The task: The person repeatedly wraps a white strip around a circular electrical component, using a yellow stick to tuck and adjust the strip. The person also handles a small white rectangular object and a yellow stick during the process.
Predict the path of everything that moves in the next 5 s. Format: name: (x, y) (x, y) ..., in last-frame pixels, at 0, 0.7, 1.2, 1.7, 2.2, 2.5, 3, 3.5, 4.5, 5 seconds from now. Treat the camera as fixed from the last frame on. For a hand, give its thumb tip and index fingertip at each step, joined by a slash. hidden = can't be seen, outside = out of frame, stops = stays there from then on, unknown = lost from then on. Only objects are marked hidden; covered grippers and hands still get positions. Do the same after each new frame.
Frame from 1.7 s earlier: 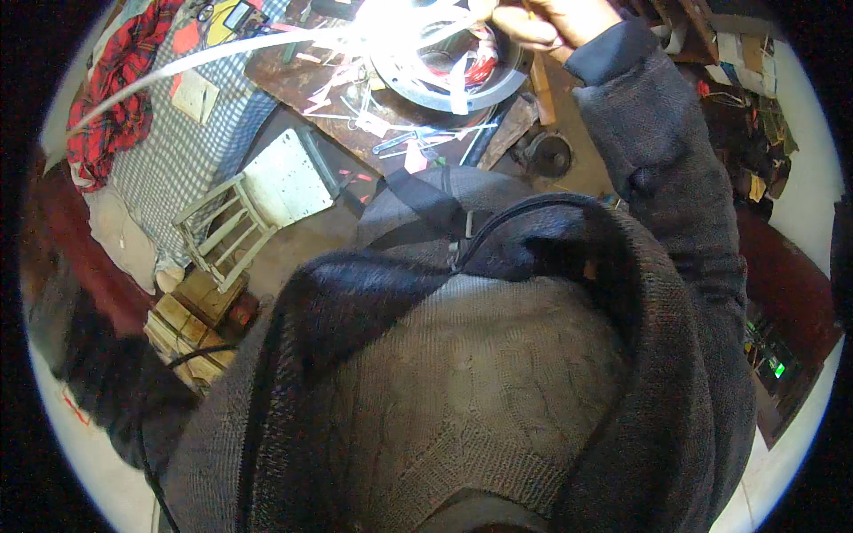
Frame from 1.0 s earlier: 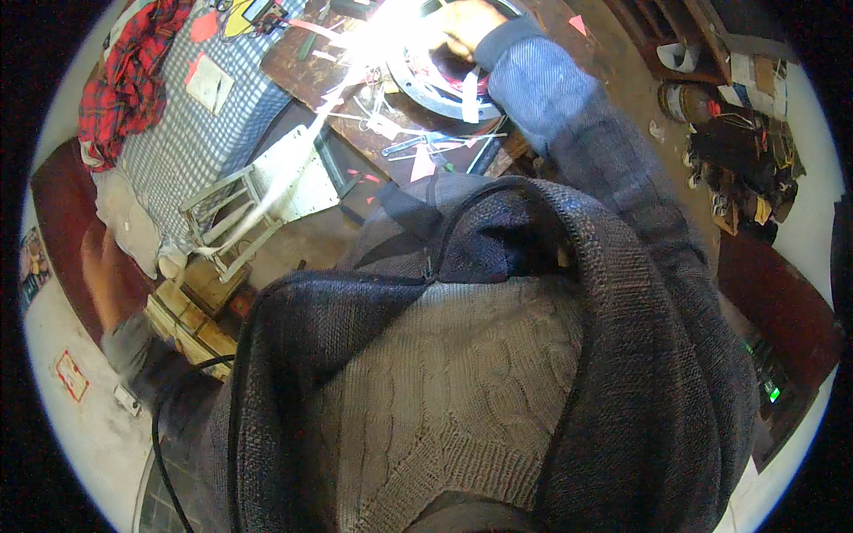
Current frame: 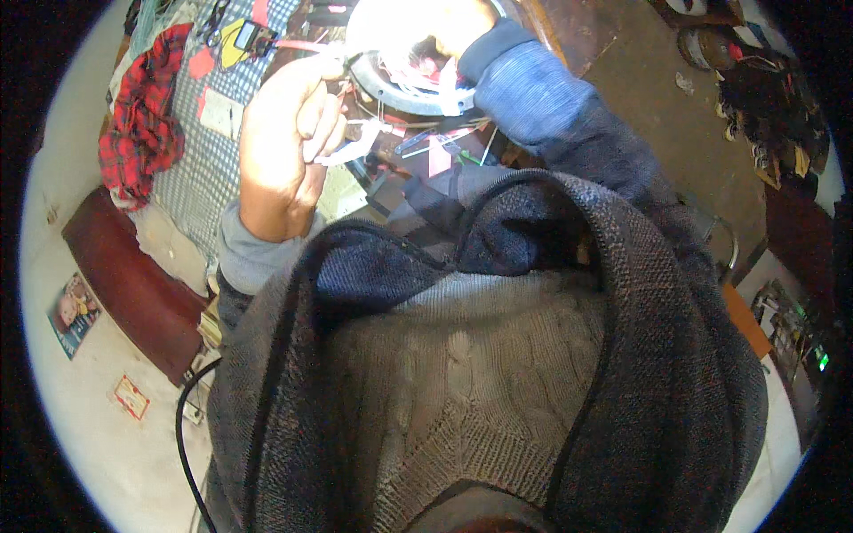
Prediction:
white binding strip: (357, 136) (509, 129) (465, 109) (422, 141) (431, 94) (434, 93) (485, 59) (470, 64) (466, 73) (461, 76)
thin yellow stick: hidden (449, 64) (483, 96) (345, 155) hidden hidden hidden hidden outside outside
left hand: (317, 83)/(340, 79) (566, 257)/(606, 218) (587, 269)/(626, 245) (417, 97)/(420, 73) (382, 84)/(389, 75) (426, 133)/(425, 106) (537, 74)/(525, 83) (542, 85)/(526, 76) (543, 97)/(530, 78) (528, 105)/(523, 81)
right hand: (385, 43)/(392, 47) (427, 84)/(445, 95) (488, 133)/(498, 139) (430, 190)/(417, 196) outside outside outside outside outside outside

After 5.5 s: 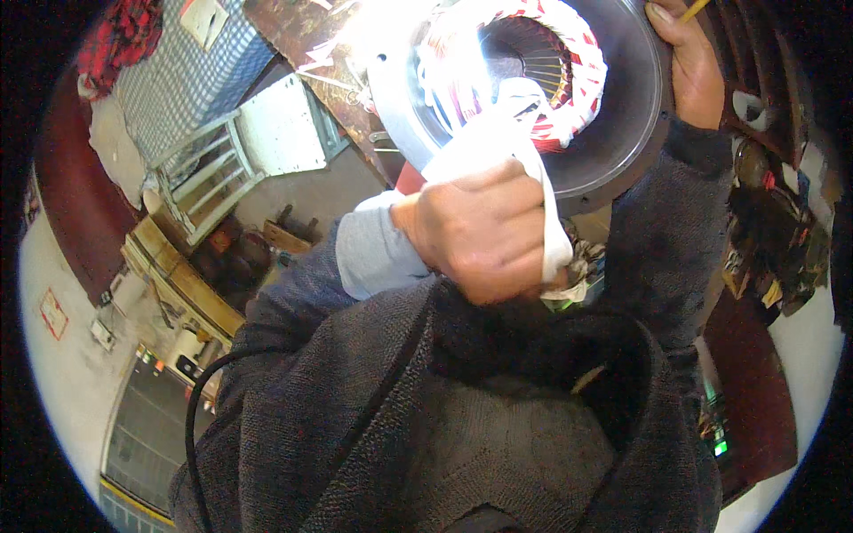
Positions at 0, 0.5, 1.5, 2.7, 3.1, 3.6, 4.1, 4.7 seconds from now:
white binding strip: (507, 136) (491, 146) (518, 218) (470, 243) (485, 289) (382, 307) (287, 434) (205, 153)
thin yellow stick: (694, 9) (725, 93) (612, 203) (562, 345) (564, 250) (495, 373) (569, 410) (601, 360)
left hand: (525, 257)/(528, 244) (500, 246)/(519, 222) (479, 459)/(496, 440) (470, 312)/(464, 292) (483, 374)/(480, 360) (263, 119)/(296, 55) unknown
right hand: (661, 17)/outside (664, 95)/(645, 43) (494, 233)/(489, 247) (489, 358)/(494, 328) (503, 266)/(496, 257) (417, 402)/(408, 371) (510, 417)/(503, 406) (558, 366)/(558, 358)

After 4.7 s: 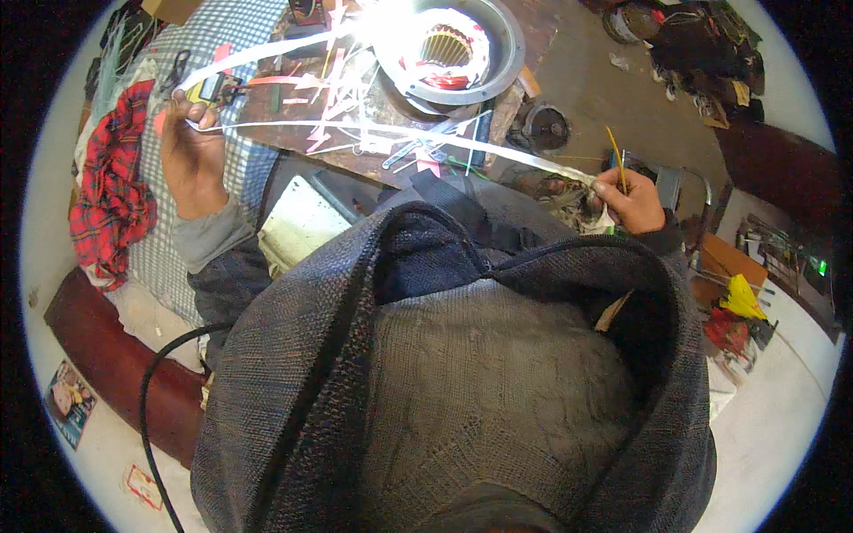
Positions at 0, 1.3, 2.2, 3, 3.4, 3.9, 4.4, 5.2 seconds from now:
white binding strip: (320, 125) (468, 96) (433, 100) (424, 91) (435, 83) (425, 56) stops
thin yellow stick: (617, 160) (527, 101) (460, 117) hidden hidden hidden hidden hidden
left hand: (176, 111)/(181, 98) (462, 111)/(461, 117) (428, 113)/(433, 109) (429, 116)/(425, 120) (441, 111)/(439, 112) (448, 87)/(438, 86) (436, 81)/(429, 70) (439, 86)/(439, 74)
right hand: (598, 186)/(597, 188) (516, 110)/(513, 94) (486, 131)/(463, 99) (413, 57)/(412, 56) (417, 57)/(418, 53) (416, 54)/(418, 51) (414, 53)/(416, 50) (409, 44)/(411, 40)

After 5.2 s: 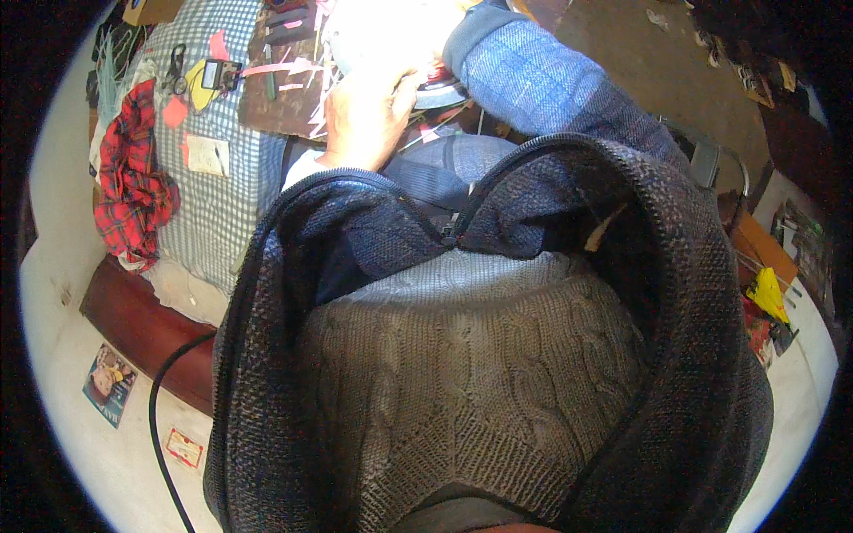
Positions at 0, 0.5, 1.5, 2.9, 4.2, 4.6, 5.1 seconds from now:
white binding strip: (386, 47) (388, 42) (382, 40) (359, 52) (381, 77) stops
thin yellow stick: hidden hidden hidden (413, 22) hidden (367, 3) (362, 8)
left hand: (414, 81)/(413, 66) (414, 79)/(410, 65) (427, 89)/(429, 71) (399, 68)/(370, 52) (351, 128)/(321, 105) (341, 151)/(314, 133) (371, 109)/(338, 79)
right hand: (366, 44)/(372, 35) (356, 38)/(359, 32) (364, 32)/(364, 25) (451, 16)/(439, 4) outside outside (345, 16)/(318, 27)

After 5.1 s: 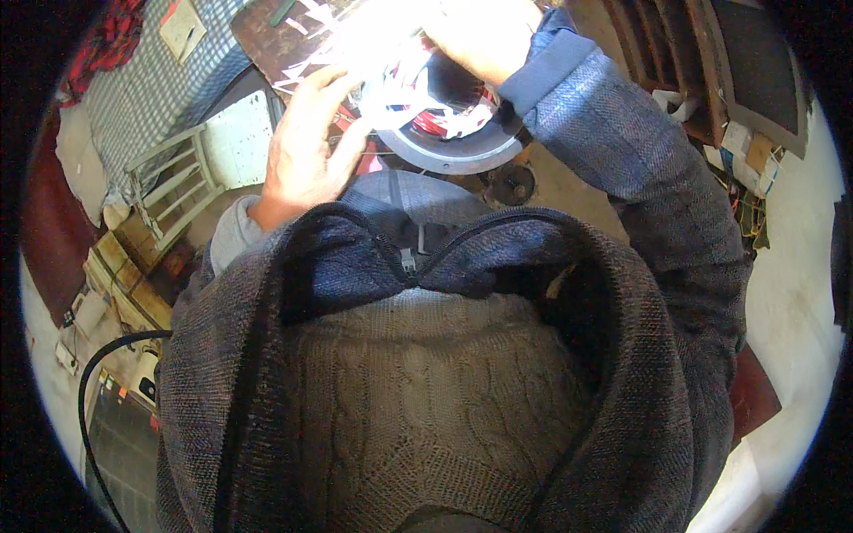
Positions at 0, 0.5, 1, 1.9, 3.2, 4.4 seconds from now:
thin yellow stick: (437, 29) (429, 28) (456, 19) (447, 160) (241, 43) hidden
left hand: (362, 125)/(359, 76) (347, 130)/(341, 88) (364, 122)/(365, 85) (354, 100)/(369, 70) (243, 81)/(250, 72) (434, 17)/(446, 15)
right hand: (425, 32)/(392, 17) (449, 22)/(427, 12) (482, 21)/(474, 7) (461, 209)/(467, 196) (526, 155)/(541, 159) unknown

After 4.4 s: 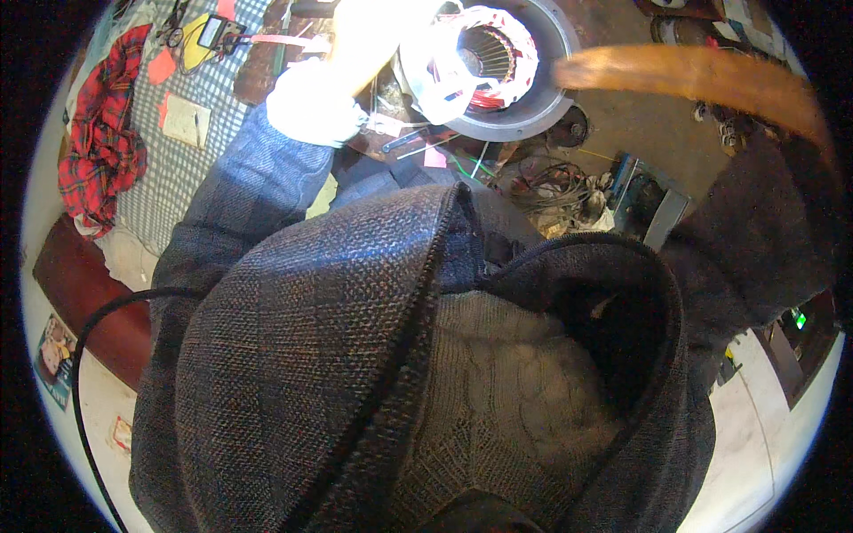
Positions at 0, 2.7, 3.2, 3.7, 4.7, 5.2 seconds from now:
white binding strip: (444, 87) (444, 87) (444, 87) (444, 87) (444, 87) (472, 83)
thin yellow stick: hidden hidden hidden (303, 53) (474, 205) (575, 85)
long flat wooden stick: hidden (525, 53) (670, 148) hidden hidden hidden
left hand: (435, 5)/outside (439, 6)/outside (385, 14)/outside (308, 88)/(331, 87) (455, 218)/(455, 203) (466, 111)/(459, 83)

